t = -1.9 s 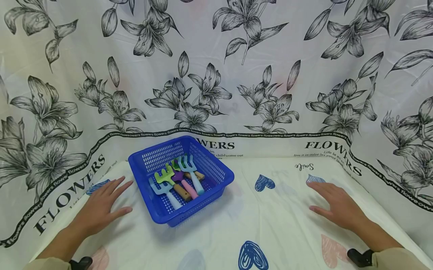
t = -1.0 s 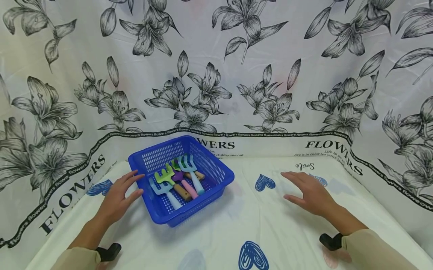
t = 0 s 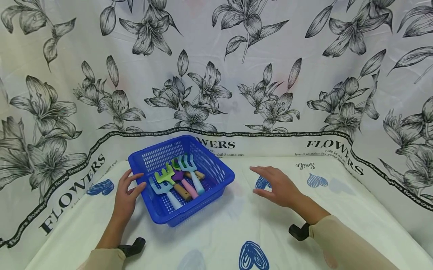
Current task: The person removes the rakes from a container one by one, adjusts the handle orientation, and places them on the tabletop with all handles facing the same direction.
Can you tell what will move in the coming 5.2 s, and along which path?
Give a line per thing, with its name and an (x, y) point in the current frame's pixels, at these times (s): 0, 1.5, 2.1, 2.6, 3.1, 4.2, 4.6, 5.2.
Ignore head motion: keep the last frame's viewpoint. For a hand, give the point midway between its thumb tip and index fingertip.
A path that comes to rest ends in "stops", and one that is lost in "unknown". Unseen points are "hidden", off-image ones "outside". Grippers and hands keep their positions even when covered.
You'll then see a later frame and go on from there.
light blue toy rake with teal handle: (192, 175) (192, 175) (192, 175) (192, 175) (192, 175) (190, 170) (190, 169) (193, 164)
right hand: (247, 181) (198, 171) (189, 167) (184, 171) (184, 181) (184, 182) (188, 173) (196, 159)

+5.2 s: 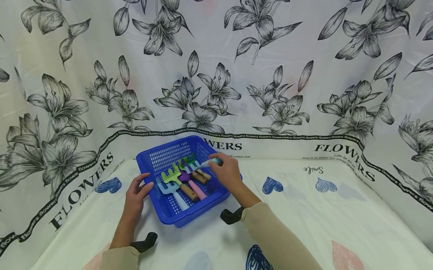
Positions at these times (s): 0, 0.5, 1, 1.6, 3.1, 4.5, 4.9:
light blue toy rake with teal handle: (203, 165) (211, 163) (229, 151) (249, 155) (254, 174) (249, 175) (248, 173)
right hand: (204, 160) (215, 156) (238, 148) (256, 154) (252, 186) (250, 183) (249, 173)

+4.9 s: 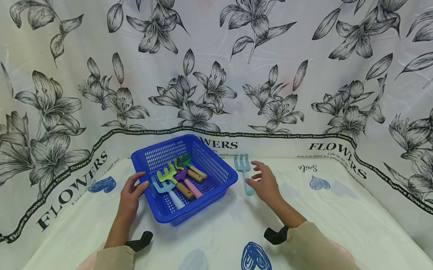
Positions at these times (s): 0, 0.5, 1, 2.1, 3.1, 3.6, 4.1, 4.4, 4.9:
purple toy rake with pink handle: (188, 182) (188, 182) (188, 182) (188, 182) (187, 181) (187, 177) (190, 173) (191, 171) (192, 167)
right hand: (244, 171) (230, 162) (208, 163) (182, 169) (179, 192) (179, 184) (183, 170) (186, 169) (192, 164)

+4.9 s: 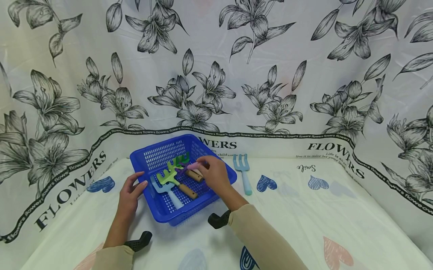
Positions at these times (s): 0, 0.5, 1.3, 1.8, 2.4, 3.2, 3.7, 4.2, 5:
purple toy rake with pink handle: (191, 167) (193, 165) (200, 160) (214, 151) (231, 146) (261, 164) (266, 168) (265, 169) (261, 172)
right hand: (191, 164) (195, 161) (207, 153) (224, 147) (245, 144) (270, 164) (272, 171) (270, 175) (264, 186)

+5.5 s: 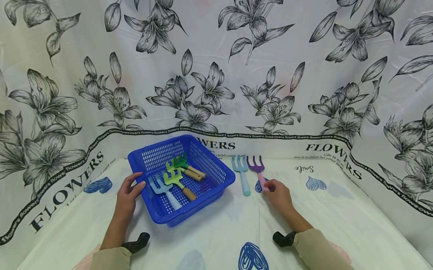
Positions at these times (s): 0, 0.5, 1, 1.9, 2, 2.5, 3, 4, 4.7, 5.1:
right hand: (260, 189) (260, 190) (261, 182) (240, 167) (236, 166) (213, 162) (193, 165) (175, 185) (176, 195) (178, 198)

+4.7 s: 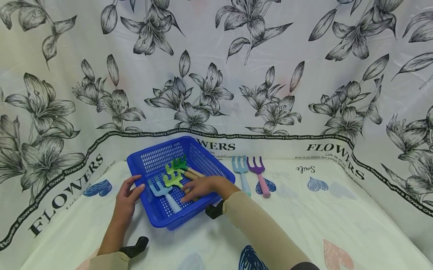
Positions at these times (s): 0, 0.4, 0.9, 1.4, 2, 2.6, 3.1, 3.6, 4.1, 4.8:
lime green toy rake with wooden handle: (181, 187) (183, 186) (184, 183) (184, 182) (186, 183) (195, 182) (217, 164) (233, 153) (250, 154) (265, 165)
right hand: (175, 197) (177, 201) (177, 193) (181, 185) (186, 174) (198, 167) (223, 149) (247, 141) (262, 144) (274, 158)

